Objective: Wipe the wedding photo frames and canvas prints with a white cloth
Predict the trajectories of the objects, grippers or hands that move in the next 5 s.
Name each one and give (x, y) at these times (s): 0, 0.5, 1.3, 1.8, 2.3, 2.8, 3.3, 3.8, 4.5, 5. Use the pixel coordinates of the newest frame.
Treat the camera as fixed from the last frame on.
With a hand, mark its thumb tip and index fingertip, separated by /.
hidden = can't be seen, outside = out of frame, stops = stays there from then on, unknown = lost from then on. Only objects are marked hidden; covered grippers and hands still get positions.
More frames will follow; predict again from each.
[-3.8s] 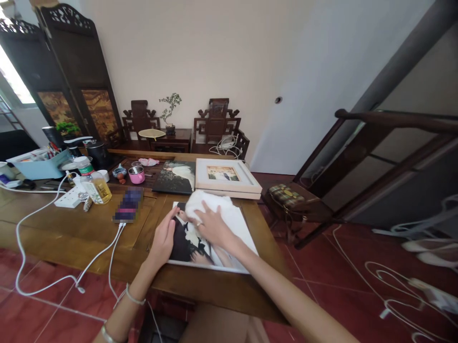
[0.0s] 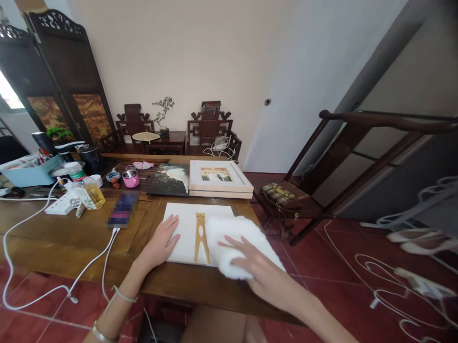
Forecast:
white cloth: (240, 245) (237, 239) (238, 245) (224, 212) (222, 241) (219, 251) (208, 214) (208, 235) (205, 219) (200, 204)
right hand: (258, 277)/(228, 269) (252, 270)/(225, 263) (248, 281)/(224, 273) (217, 229)/(204, 221) (228, 271)/(204, 261) (219, 288)/(197, 276) (198, 237)/(186, 228) (203, 265)/(187, 252) (202, 240)/(191, 233) (188, 208)/(184, 208)

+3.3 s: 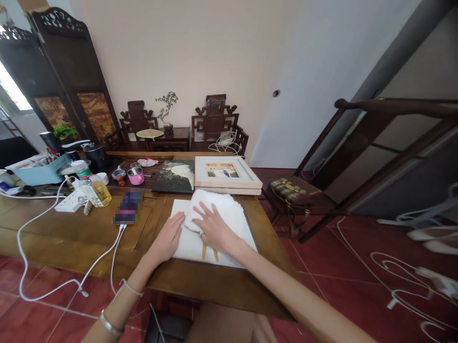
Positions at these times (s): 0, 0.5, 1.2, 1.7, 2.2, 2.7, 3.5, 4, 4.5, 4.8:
white cloth: (215, 211) (215, 232) (212, 216) (207, 200) (257, 262) (236, 209) (236, 208) (252, 252) (230, 230) (234, 252)
right hand: (205, 234)/(193, 224) (210, 262)/(194, 250) (209, 237)/(197, 230) (194, 204)/(190, 204) (280, 306)/(249, 296) (238, 228)/(224, 225) (238, 228)/(223, 225) (272, 288)/(241, 283) (227, 256)/(209, 247) (241, 287)/(213, 275)

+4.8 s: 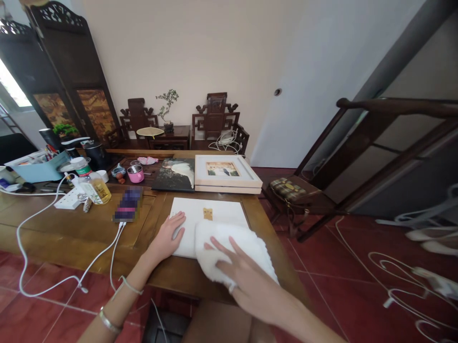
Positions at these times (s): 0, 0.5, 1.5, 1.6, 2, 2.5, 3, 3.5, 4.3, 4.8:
white cloth: (233, 251) (220, 226) (215, 249) (214, 230) (204, 229) (210, 207) (218, 203) (254, 254) (256, 258) (232, 214)
left hand: (184, 229)/(188, 218) (183, 229)/(188, 218) (181, 230)/(189, 218) (183, 229)/(189, 218) (176, 221)/(180, 207) (182, 225)/(188, 216) stops
right hand: (239, 285)/(212, 273) (208, 251)/(196, 241) (214, 285)/(195, 272) (214, 253)/(198, 245) (190, 256)/(178, 244) (199, 219)/(193, 220) (207, 200)/(204, 197) (254, 281)/(239, 270) (257, 289)/(241, 277) (217, 212)/(210, 209)

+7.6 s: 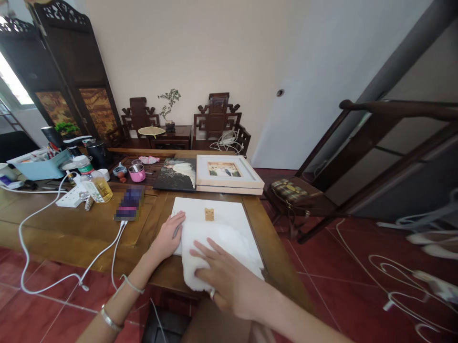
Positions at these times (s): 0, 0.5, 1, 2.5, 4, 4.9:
white cloth: (218, 251) (202, 215) (214, 216) (238, 208) (236, 231) (223, 226)
left hand: (182, 227)/(190, 218) (177, 218)/(183, 207) (184, 226)/(189, 217) stops
right hand: (211, 288)/(196, 277) (193, 238)/(183, 231) (210, 231)/(203, 232) (229, 212)/(224, 209) (231, 241)/(221, 239) (220, 240)/(208, 241)

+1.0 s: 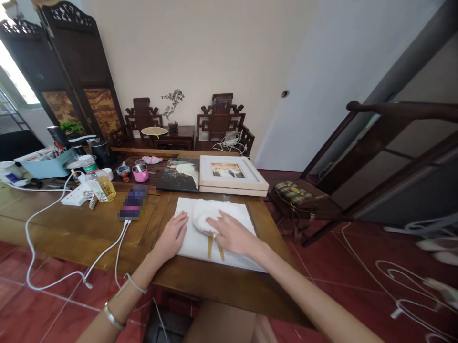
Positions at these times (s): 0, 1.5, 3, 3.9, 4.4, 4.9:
white cloth: (218, 217) (241, 210) (239, 232) (226, 227) (223, 240) (217, 207)
right hand: (213, 232)/(206, 232) (232, 213)/(227, 210) (234, 243)/(224, 240) (223, 241)/(211, 242) (223, 267)/(207, 262) (204, 220)/(196, 215)

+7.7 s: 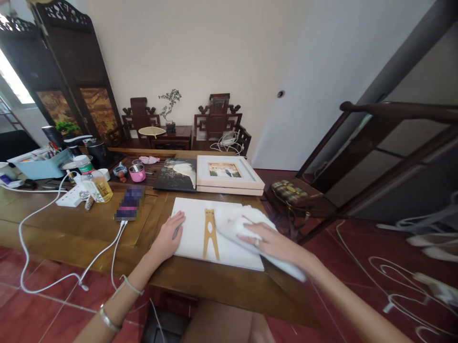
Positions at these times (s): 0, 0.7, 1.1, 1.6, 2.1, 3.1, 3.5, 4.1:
white cloth: (246, 228) (255, 257) (234, 210) (252, 250) (244, 222) (236, 257) (222, 211) (224, 234)
right hand: (241, 240)/(238, 237) (284, 287)/(266, 292) (241, 231)/(222, 224) (263, 286)/(239, 277) (248, 249)/(233, 247) (243, 294)/(220, 287) (215, 226)/(202, 220) (225, 261)/(204, 252)

